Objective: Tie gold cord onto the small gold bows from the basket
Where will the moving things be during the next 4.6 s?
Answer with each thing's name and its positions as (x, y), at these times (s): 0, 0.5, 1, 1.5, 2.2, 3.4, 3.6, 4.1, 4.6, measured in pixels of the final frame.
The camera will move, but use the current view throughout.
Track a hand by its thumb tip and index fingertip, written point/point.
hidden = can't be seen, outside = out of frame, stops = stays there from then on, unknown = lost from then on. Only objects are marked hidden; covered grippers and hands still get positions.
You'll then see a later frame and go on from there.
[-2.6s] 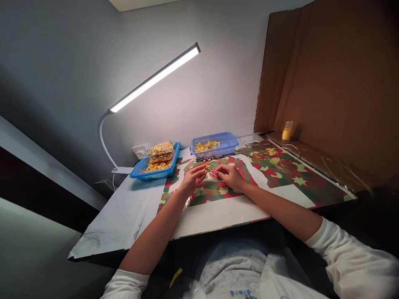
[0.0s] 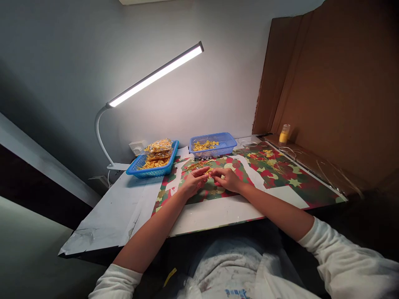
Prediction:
left hand: (209, 176)/(209, 168) (209, 176)/(209, 168) (209, 176)/(209, 168) (209, 176)/(209, 168) (210, 177)/(209, 169) (207, 175)/(206, 168) (207, 175)/(204, 164) (205, 175)/(201, 172) (206, 172)/(204, 170)

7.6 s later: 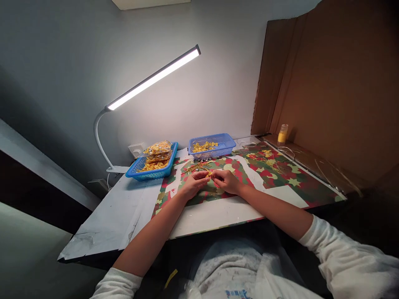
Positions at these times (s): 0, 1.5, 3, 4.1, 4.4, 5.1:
left hand: (210, 180)/(209, 173) (210, 180)/(209, 173) (214, 183)/(214, 178) stops
right hand: (214, 179)/(214, 182) (212, 178)/(212, 182) (213, 177)/(212, 178) (212, 182)/(212, 184) (212, 182)/(210, 185) (226, 154)/(226, 157)

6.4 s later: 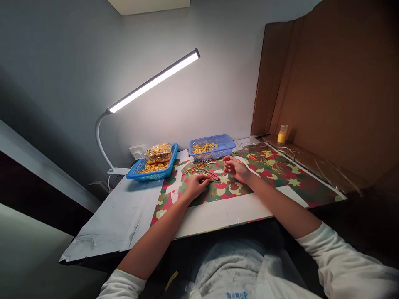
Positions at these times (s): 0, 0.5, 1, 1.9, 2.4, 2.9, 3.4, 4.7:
left hand: (207, 181)/(211, 180) (207, 180)/(209, 177) (199, 177)/(201, 176) (207, 174)/(207, 173) (209, 176)/(208, 172) (211, 179)/(209, 174) (207, 173)/(202, 173) (207, 183)/(206, 184)
right hand: (223, 161)/(225, 161) (223, 159)/(222, 161) (219, 167)/(219, 165) (210, 181)/(211, 183) (210, 180)/(211, 182) (210, 182)/(212, 183) (210, 181)/(211, 181) (212, 164)/(210, 170)

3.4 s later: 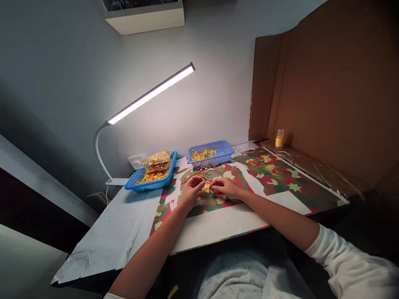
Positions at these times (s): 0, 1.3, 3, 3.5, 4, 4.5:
left hand: (206, 181)/(201, 181) (207, 191)/(206, 192) unknown
right hand: (210, 189)/(211, 189) (211, 172)/(209, 177) (210, 178)/(213, 184) (211, 179)/(215, 186) (213, 182)/(221, 190) (212, 184)/(222, 193)

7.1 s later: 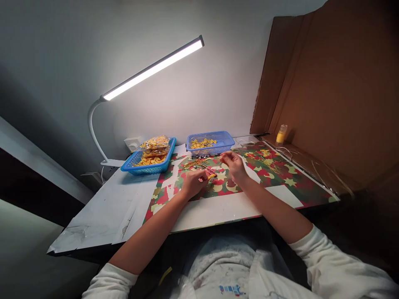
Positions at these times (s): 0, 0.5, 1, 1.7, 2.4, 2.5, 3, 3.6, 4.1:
small gold bow with cord: (211, 179) (209, 177) (210, 175) (210, 182) (207, 178) (209, 178) (209, 178) (220, 188) (223, 190)
pink thread snips: (211, 172) (211, 172) (211, 172) (211, 172) (215, 161) stops
left hand: (206, 179)/(206, 182) (214, 177)/(211, 177) (209, 172)/(208, 172) (213, 182)/(211, 181) (208, 175)/(207, 177) (211, 176)/(207, 178) (209, 180)/(211, 177) (221, 191)/(223, 189) (222, 191)/(223, 193)
right hand: (222, 155)/(223, 157) (224, 154)/(226, 156) (209, 175)/(209, 174) (215, 167)/(218, 166) (221, 159)/(223, 157) (220, 160)/(221, 157) (224, 158)/(225, 157) (223, 158)/(223, 159) (219, 159)/(222, 161)

